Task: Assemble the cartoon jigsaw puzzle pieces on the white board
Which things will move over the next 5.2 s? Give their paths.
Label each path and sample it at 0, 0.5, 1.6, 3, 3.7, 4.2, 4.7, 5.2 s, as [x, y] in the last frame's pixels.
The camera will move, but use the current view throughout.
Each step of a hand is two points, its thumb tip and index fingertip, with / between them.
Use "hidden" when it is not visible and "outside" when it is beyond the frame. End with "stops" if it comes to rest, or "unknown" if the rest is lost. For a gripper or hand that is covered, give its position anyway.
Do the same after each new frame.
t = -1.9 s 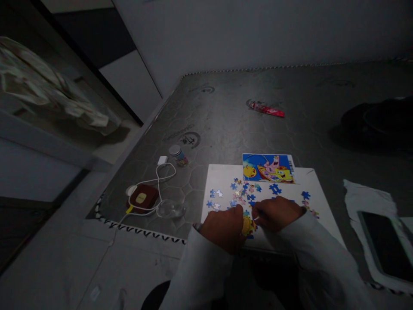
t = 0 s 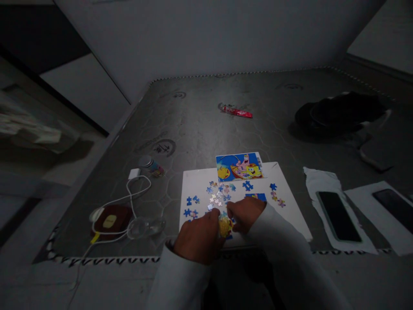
right hand: [238, 230]/[231, 215] [238, 228]/[231, 214] [237, 224]/[232, 214] [232, 234]/[224, 209] [233, 231]/[227, 209] [230, 216]/[231, 213] [234, 214]/[237, 215] [232, 216]/[236, 215]

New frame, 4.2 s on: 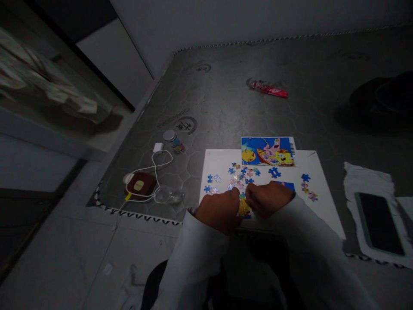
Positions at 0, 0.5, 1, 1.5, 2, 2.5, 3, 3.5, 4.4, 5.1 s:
left hand: [240, 217]/[235, 199] [238, 219]/[235, 199] [238, 219]/[235, 200] [235, 221]/[232, 195] [201, 201]/[204, 188] [207, 205]/[207, 185] [205, 204]/[206, 188] [204, 205]/[206, 197] stops
right hand: [250, 199]/[250, 197] [255, 198]/[257, 199] [252, 200]/[255, 200] [255, 198]/[257, 198] stops

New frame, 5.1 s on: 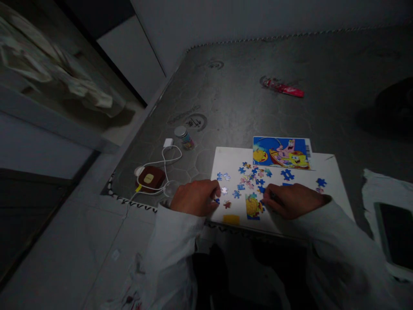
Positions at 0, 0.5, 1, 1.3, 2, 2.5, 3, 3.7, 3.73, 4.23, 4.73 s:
left hand: [212, 204]/[216, 197] [218, 204]/[215, 200] [223, 200]/[216, 197] [215, 193]/[219, 192] [215, 198]/[217, 193] [218, 195]/[219, 190] [227, 200]/[227, 194] [237, 206]/[237, 200] [237, 206]/[237, 200] [238, 207]/[238, 201] [249, 212]/[247, 207]
right hand: [267, 199]/[269, 201] [266, 199]/[269, 201] [268, 199]/[270, 200] [268, 199]/[270, 200] [268, 199]/[270, 200] [269, 200]/[271, 200] [288, 199]/[292, 198] [280, 211]/[278, 207] [280, 211]/[278, 208] [278, 206]/[278, 199] unknown

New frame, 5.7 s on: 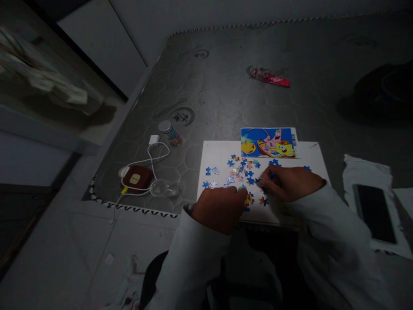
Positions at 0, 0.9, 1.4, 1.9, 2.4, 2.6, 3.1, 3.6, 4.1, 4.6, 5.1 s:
blue puzzle piece: [257, 181] [245, 188] stops
multicolored puzzle piece: hidden hidden hidden hidden [265, 190] [265, 189] [265, 189] [262, 191] [257, 192] stops
left hand: [240, 203]/[239, 200] [241, 199]/[235, 188] [241, 199]/[236, 188] [241, 199]/[236, 188] [245, 210]/[241, 187] [245, 215]/[240, 186] [244, 214]/[237, 187] [242, 211]/[239, 189] [235, 207]/[233, 185] [218, 197]/[218, 185] [211, 198]/[213, 188]
right hand: [259, 181]/[266, 183] [253, 184]/[248, 186] [251, 185]/[247, 188] [253, 188]/[252, 187] [268, 193]/[267, 189] [269, 196]/[268, 190] [272, 192]/[270, 184] [267, 192]/[264, 188] [263, 191]/[264, 191] [263, 192]/[264, 190] [264, 198]/[265, 194]

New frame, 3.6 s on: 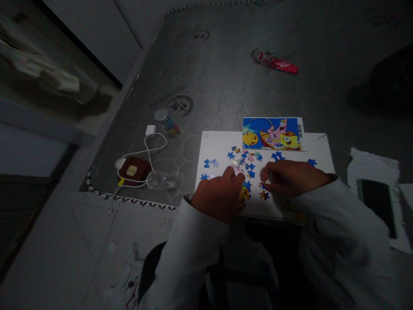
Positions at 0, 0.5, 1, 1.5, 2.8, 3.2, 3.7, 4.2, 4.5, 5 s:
red-brown puzzle piece: hidden hidden hidden [216, 192] [216, 190] [234, 183] [233, 172] [243, 170] stops
multicolored puzzle piece: [263, 185] [258, 186] [258, 186] [258, 186] [258, 186] [252, 186] [244, 173] [249, 172] stops
left hand: [241, 205]/[239, 182] [235, 200]/[232, 178] [217, 191]/[217, 178] [209, 191]/[211, 181] [216, 193]/[221, 185] [235, 192]/[239, 182] [250, 182]/[236, 169] [253, 182]/[244, 164] [249, 182]/[242, 164] [246, 180]/[243, 166]
right hand: [268, 186]/[265, 181] [264, 184]/[265, 185] [264, 186]/[265, 184] [265, 192]/[266, 188] [269, 194]/[264, 190] [259, 186]/[257, 185] [250, 173]/[245, 171] [253, 172]/[249, 170] [253, 174]/[252, 171] [256, 172]/[251, 166]

